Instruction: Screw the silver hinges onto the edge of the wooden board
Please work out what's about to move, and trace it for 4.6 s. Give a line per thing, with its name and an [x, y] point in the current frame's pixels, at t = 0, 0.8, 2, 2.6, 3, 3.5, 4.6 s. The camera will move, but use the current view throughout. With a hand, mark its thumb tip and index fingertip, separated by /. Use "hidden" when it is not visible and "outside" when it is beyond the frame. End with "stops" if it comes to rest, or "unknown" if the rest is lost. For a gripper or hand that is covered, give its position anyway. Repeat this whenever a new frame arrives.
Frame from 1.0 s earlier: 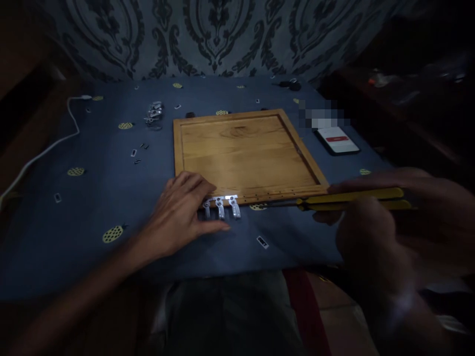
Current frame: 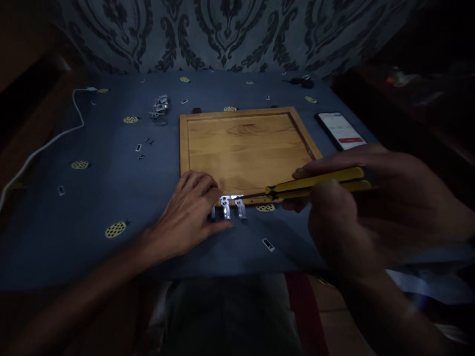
yellow and black screwdriver: [295, 188] [259, 184] [252, 181] [253, 182] [252, 185] [254, 187] [260, 184]
right hand: [298, 174]/[302, 167] [259, 173]/[256, 170] [250, 172]/[246, 171] [237, 174]/[275, 191] [242, 184]/[241, 176] [243, 187]/[241, 186] [256, 180]/[253, 177]

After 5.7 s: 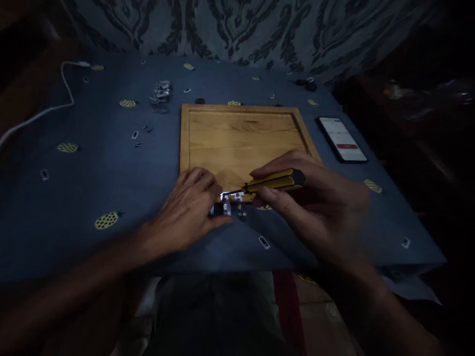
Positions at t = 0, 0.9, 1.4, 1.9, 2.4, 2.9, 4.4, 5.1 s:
yellow and black screwdriver: [263, 184] [299, 171] [278, 177] [276, 180] [272, 179] [247, 176] [242, 187] [230, 174]
left hand: [230, 218]/[221, 198] [230, 218]/[220, 199] [229, 218]/[222, 196] [218, 220]/[207, 192] [216, 220]/[206, 200] [216, 219]/[206, 202] [218, 220]/[207, 200] [218, 219]/[210, 199]
right hand: [252, 187]/[249, 180] [300, 155]/[287, 159] [272, 168]/[268, 182] [267, 176]/[265, 175] [262, 174]/[261, 179] [238, 173]/[238, 178] [226, 195]/[221, 189] [207, 181]/[224, 183]

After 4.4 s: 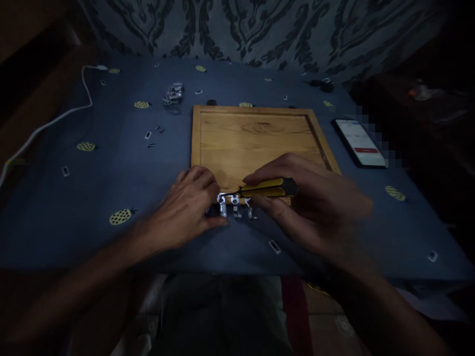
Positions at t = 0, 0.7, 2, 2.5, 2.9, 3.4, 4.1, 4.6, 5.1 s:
yellow and black screwdriver: [258, 190] [245, 177] [258, 169] [266, 175] [259, 178] [265, 179] [276, 184] [262, 182] [252, 185]
right hand: [241, 197]/[236, 191] [222, 183]/[238, 186] [239, 168]/[244, 172] [257, 173]/[252, 173] [248, 176]/[249, 178] [255, 176]/[253, 173] [265, 182]/[260, 181] [253, 180]/[249, 179] [228, 187]/[250, 192]

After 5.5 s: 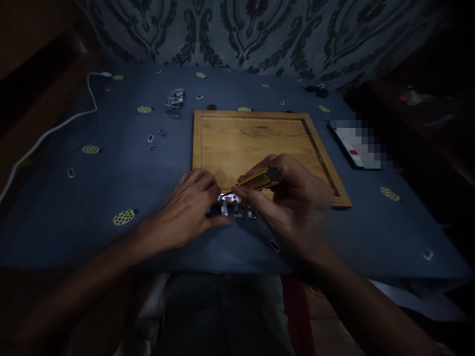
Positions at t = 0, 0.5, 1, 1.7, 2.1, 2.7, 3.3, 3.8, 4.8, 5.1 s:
yellow and black screwdriver: [251, 182] [269, 183] [260, 183] [256, 182] [254, 181] [256, 184] [289, 185] [291, 190] [352, 191] [342, 199]
left hand: [230, 220]/[220, 201] [230, 221]/[218, 202] [228, 219]/[221, 200] [229, 221]/[222, 201] [229, 220]/[221, 201] [228, 219]/[220, 201] [224, 214]/[211, 188] [213, 221]/[209, 194] [212, 182]/[212, 182] [224, 190]/[221, 184]
right hand: [228, 186]/[251, 192] [253, 179]/[263, 186] [244, 180]/[255, 186] [239, 189]/[238, 186] [235, 185]/[243, 192] [240, 182]/[241, 188] [271, 183]/[266, 180] [273, 187]/[270, 184] [336, 184]/[341, 178] [329, 195]/[331, 186]

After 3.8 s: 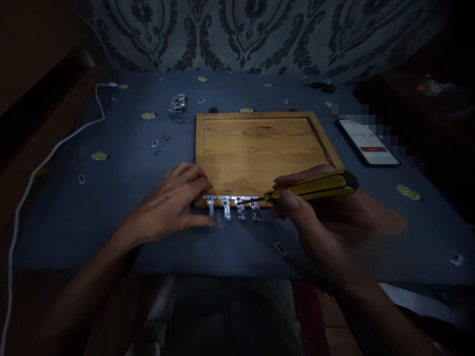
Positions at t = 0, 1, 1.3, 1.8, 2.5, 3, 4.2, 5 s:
yellow and black screwdriver: [292, 192] [362, 192] [354, 200] [355, 199] [293, 189] [284, 191] [277, 181] [333, 172]
left hand: [217, 223]/[212, 197] [214, 185]/[215, 185] [226, 193]/[224, 187] [254, 229]/[236, 199] [244, 224]/[235, 200] [244, 223]/[234, 202] [246, 222]/[241, 200] [247, 223]/[236, 204]
right hand: [274, 189]/[271, 186] [341, 185]/[345, 179] [335, 196]/[336, 187] [328, 193]/[330, 187] [273, 190]/[272, 185] [264, 193]/[266, 195] [263, 182]/[263, 192] [308, 167]/[302, 168]

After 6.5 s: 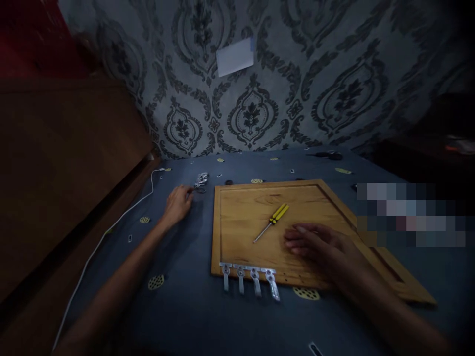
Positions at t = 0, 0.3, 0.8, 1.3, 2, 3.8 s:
silver hinge: hidden hidden hidden [191, 193] [273, 244] [295, 289]
left hand: [197, 196]/[194, 190] [199, 192]/[196, 185] [196, 198]/[193, 189] [197, 196]/[194, 188] [263, 247]/[259, 247] [278, 271]/[282, 274]
right hand: [291, 226]/[291, 229] [291, 228]/[289, 233] [291, 229]/[289, 237] [290, 228]/[288, 237] [296, 243]/[289, 254] [295, 303]/[302, 314]

